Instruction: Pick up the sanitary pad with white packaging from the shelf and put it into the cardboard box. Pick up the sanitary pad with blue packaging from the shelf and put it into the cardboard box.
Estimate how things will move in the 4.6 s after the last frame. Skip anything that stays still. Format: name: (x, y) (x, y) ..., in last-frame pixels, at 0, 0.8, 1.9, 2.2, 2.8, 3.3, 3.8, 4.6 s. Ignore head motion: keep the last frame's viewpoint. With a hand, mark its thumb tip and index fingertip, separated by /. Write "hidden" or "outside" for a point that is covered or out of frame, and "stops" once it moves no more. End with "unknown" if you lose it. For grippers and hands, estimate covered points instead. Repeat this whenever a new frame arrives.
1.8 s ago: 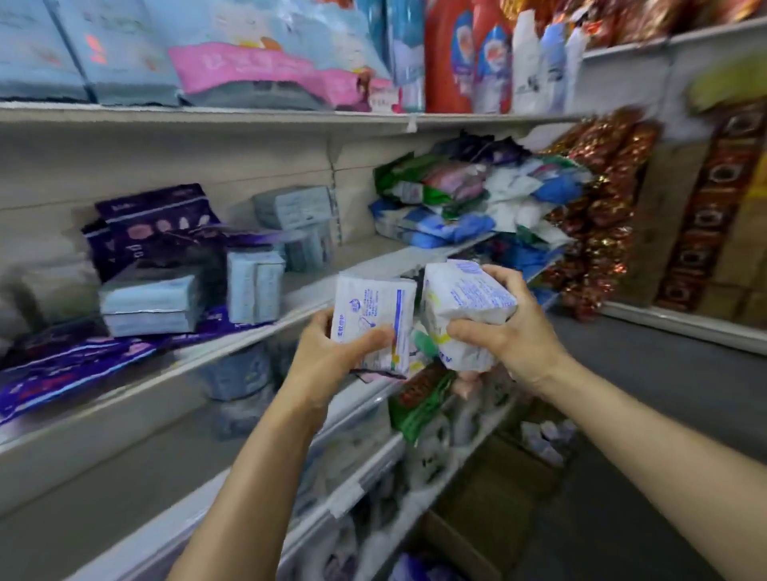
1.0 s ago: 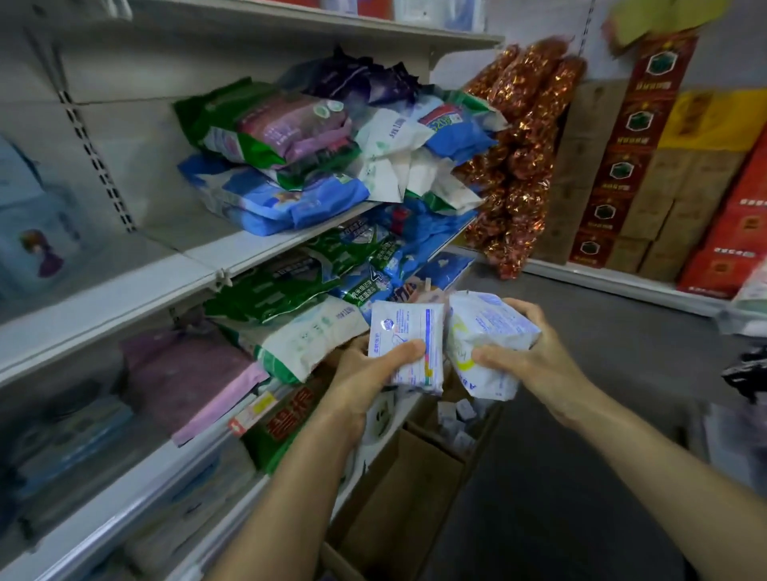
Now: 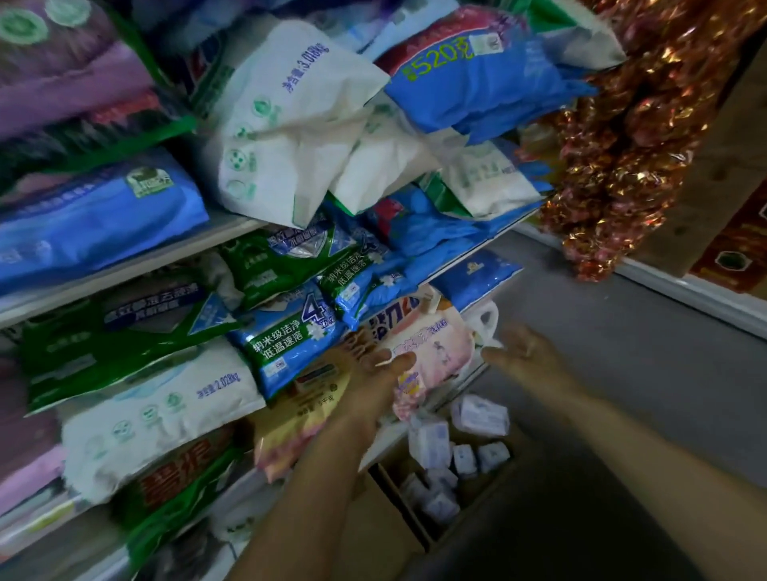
left hand: (416, 354)/(400, 354) (254, 333)/(264, 329) unknown
right hand: (479, 348)/(493, 323) (341, 314)/(330, 303) unknown

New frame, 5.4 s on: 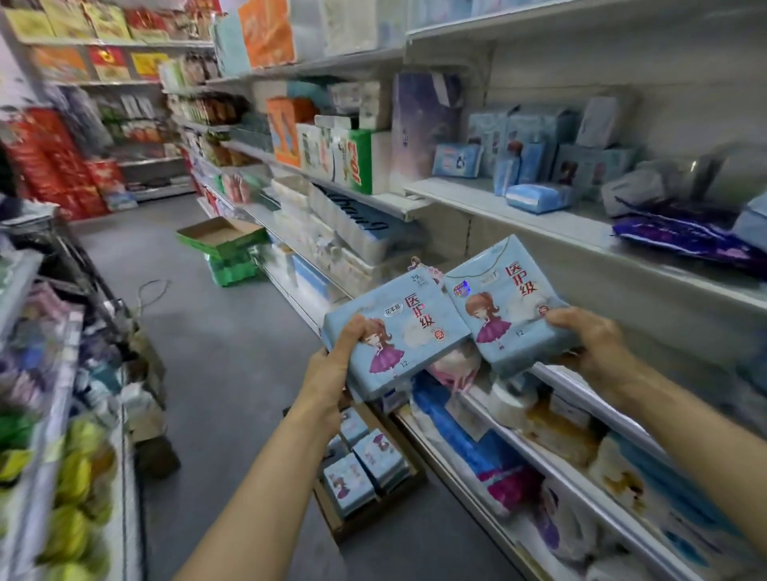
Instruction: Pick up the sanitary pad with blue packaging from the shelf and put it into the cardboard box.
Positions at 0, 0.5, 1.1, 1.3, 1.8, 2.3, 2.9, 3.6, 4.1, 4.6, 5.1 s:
light blue pad pack with cartoon girl: (395, 331) (322, 331) (288, 362) (286, 372) (302, 373) (262, 406) (262, 406) (262, 406) (232, 462) (266, 423) (291, 396)
light blue pad pack with cartoon girl: (507, 305) (408, 333) (377, 399) (374, 408) (356, 416) (350, 419) stops
left hand: (368, 320)/(374, 339) (313, 320)/(311, 338) (288, 339)/(282, 356) (284, 343)/(275, 368) (293, 348)/(294, 356) (285, 319)/(288, 323) (243, 341)/(249, 346) (207, 404)/(211, 408) (216, 454)/(219, 464) (251, 409)/(250, 420) (274, 379)/(277, 380)
right hand: (537, 316)/(536, 314) (409, 304)/(419, 308) (347, 343)/(361, 342) (337, 348)/(354, 349) (329, 345)/(339, 348) (321, 316)/(323, 317) (300, 343)/(300, 342) (245, 392)/(243, 393) (241, 450)/(249, 451) (272, 418)/(278, 419) (295, 385)/(298, 387)

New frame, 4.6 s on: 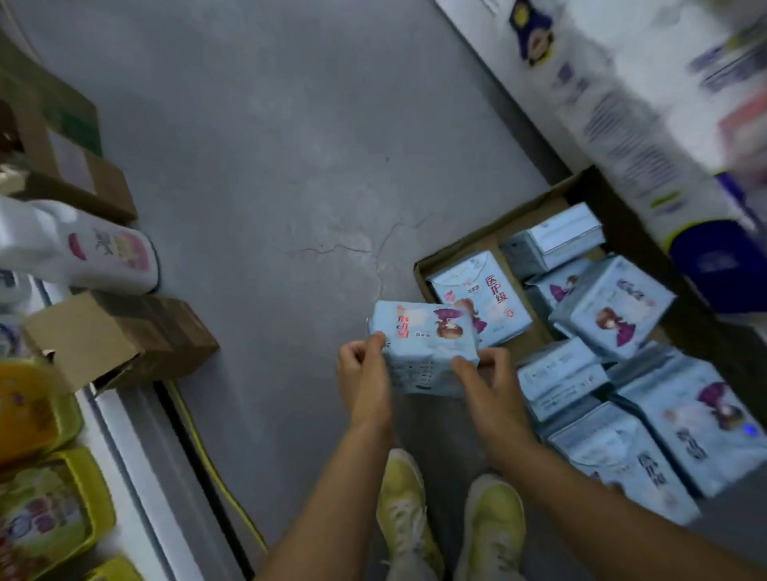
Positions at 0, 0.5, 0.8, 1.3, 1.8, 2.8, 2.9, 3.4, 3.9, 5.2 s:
light blue pad pack with cartoon girl: (423, 344) (556, 327) (565, 349) (565, 349) hidden hidden hidden hidden hidden hidden
left hand: (385, 329)/(383, 348) (529, 295)/(544, 304) outside unknown
right hand: (457, 359)/(472, 356) (629, 328)/(614, 317) outside unknown

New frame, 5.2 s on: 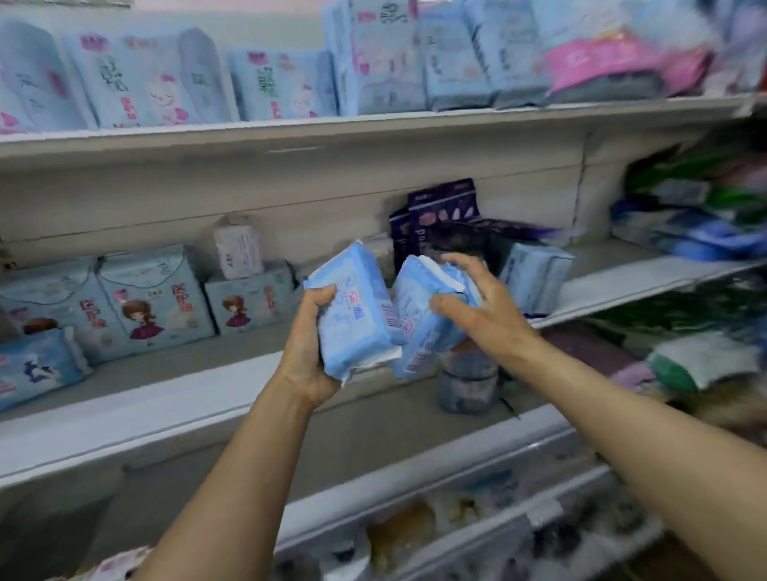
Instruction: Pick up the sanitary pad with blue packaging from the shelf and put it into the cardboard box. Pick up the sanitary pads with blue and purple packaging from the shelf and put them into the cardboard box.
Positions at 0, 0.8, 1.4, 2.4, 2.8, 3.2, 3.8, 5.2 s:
small blue sanitary pad pack: (355, 311) outside outside hidden hidden hidden hidden outside
small blue sanitary pad pack bundle: (429, 311) outside outside outside stops
light blue pad pack with cartoon girl: (535, 278) (535, 278) (535, 278) (535, 278) (535, 278) (535, 278) (535, 270) (690, 458)
purple pad bag with rabbit: (509, 231) (509, 231) (509, 231) (509, 231) (509, 231) (509, 231) (513, 231) (763, 370)
left hand: (352, 283)/(372, 289) outside outside outside (728, 300)/(724, 296) (613, 250)/(583, 235) (580, 279)/(524, 249) (732, 458)/(693, 463)
right hand: (428, 299)/(434, 258) outside outside outside outside (644, 250)/(634, 246) (546, 224)/(548, 235) outside

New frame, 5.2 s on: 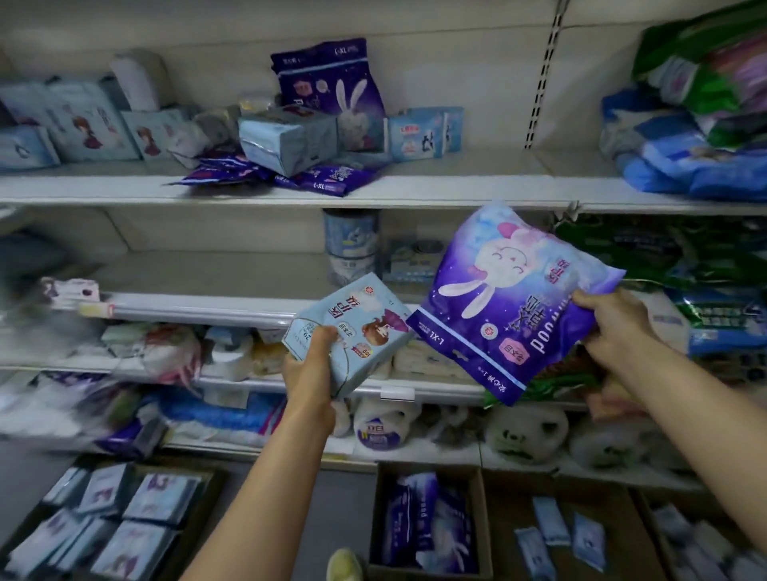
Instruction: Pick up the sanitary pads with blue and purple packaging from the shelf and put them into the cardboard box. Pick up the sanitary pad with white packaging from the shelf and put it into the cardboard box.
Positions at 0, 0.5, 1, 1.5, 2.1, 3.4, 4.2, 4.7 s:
light blue pad pack with cartoon girl: (350, 333) (313, 358) (279, 391) (138, 429) (24, 487) outside hidden hidden
purple pad bag with rabbit: (513, 300) (455, 372) (420, 511) stops
left hand: (337, 330)/(335, 332) (277, 363)/(282, 358) (241, 395)/(245, 389) (93, 437)/(116, 434) outside outside outside/(14, 235) (101, 148)/(117, 150)
right hand: (568, 296)/(577, 274) (477, 342)/(473, 335) (405, 358)/(399, 354) (155, 376)/(167, 391) (26, 471)/(43, 478) (31, 412)/(32, 417) (119, 226)/(108, 226) (159, 146)/(148, 137)

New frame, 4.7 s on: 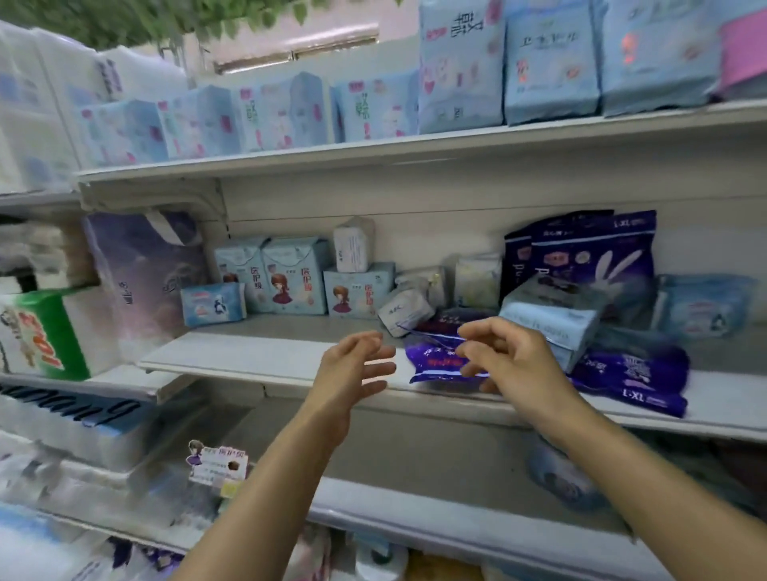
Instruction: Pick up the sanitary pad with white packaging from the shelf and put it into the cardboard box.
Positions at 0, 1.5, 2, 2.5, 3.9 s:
white ABC pad pack with yellow ring: (405, 311) (395, 285) (458, 298) outside hidden
white ABC pad pack with yellow ring: (477, 280) (453, 253) (567, 277) hidden hidden
left hand: (376, 336)/(385, 336) (381, 267)/(391, 276) (405, 274)/(462, 282) outside unknown
right hand: (466, 345)/(457, 336) (453, 268)/(469, 231) (567, 276)/(588, 261) unknown

